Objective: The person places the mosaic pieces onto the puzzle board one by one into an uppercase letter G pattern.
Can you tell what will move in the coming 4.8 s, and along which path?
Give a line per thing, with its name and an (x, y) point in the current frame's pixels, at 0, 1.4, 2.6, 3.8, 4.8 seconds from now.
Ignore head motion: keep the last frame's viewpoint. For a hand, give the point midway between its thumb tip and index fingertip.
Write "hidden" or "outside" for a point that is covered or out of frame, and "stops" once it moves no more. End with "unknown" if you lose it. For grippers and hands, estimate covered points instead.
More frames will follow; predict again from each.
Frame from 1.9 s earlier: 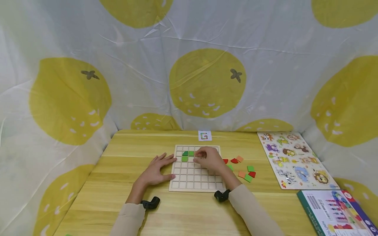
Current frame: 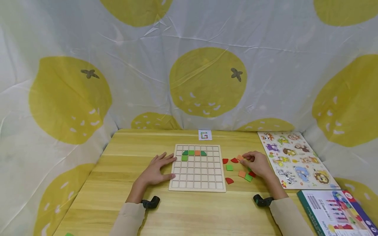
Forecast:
orange square tile: (240, 157) (207, 158) (185, 163) stops
right hand: (238, 159) (203, 160) (182, 164) (194, 163) (226, 166)

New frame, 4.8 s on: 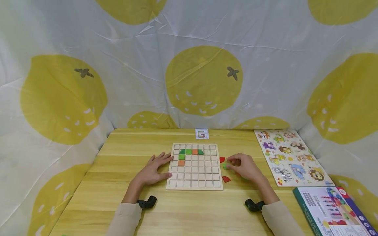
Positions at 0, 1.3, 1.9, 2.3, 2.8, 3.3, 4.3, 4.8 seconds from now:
light green square tile: (226, 166) (227, 164) (214, 161) (199, 162) (186, 167) (181, 169) stops
right hand: (223, 164) (224, 165) (211, 164) (195, 164) (182, 168) (178, 170) (181, 167) (197, 166)

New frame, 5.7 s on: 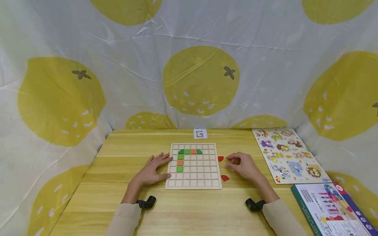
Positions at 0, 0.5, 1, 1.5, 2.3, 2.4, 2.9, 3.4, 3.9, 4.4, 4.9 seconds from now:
red quarter-circle tile: (230, 158) (230, 158) (229, 158) (223, 158) (196, 165) (192, 168) (182, 173) (180, 175) stops
right hand: (223, 163) (226, 159) (226, 160) (220, 161) (193, 169) (189, 171) (178, 177) (175, 178) (176, 178) (176, 177) (189, 171)

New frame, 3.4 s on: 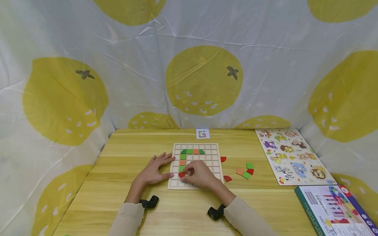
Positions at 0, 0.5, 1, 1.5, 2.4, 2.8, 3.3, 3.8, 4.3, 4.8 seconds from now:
light green square tile: (250, 166) (250, 166) (250, 166) (250, 166) (249, 165) (249, 165) (247, 163) (246, 163) (242, 161) (231, 160)
right hand: (177, 178) (178, 178) (179, 177) (192, 171) (237, 165) (245, 164) (243, 164) (244, 165) (239, 163) (227, 163)

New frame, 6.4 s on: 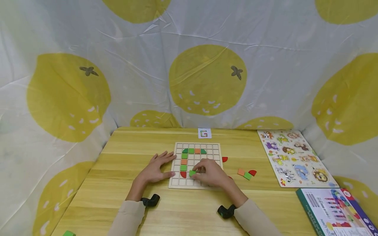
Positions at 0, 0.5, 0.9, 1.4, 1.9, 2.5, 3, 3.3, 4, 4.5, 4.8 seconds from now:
orange square tile: (241, 172) (241, 172) (241, 172) (241, 172) (241, 172) (241, 172) (241, 172) (241, 172) (238, 169) (230, 167) (223, 167)
right hand: (188, 175) (186, 177) (186, 176) (187, 176) (201, 171) (226, 168) (238, 171) (239, 174) (235, 171) (226, 169) (219, 170)

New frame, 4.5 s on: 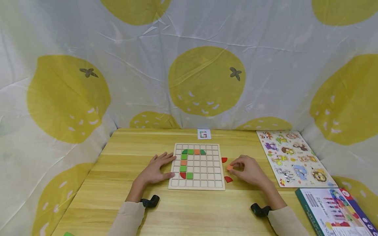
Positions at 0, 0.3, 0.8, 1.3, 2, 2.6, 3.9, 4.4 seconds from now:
orange square tile: (230, 167) (222, 167) (210, 169) (200, 173) (197, 176) stops
right hand: (226, 170) (218, 170) (206, 172) (196, 175) (194, 178) (193, 177) (220, 162) (221, 162)

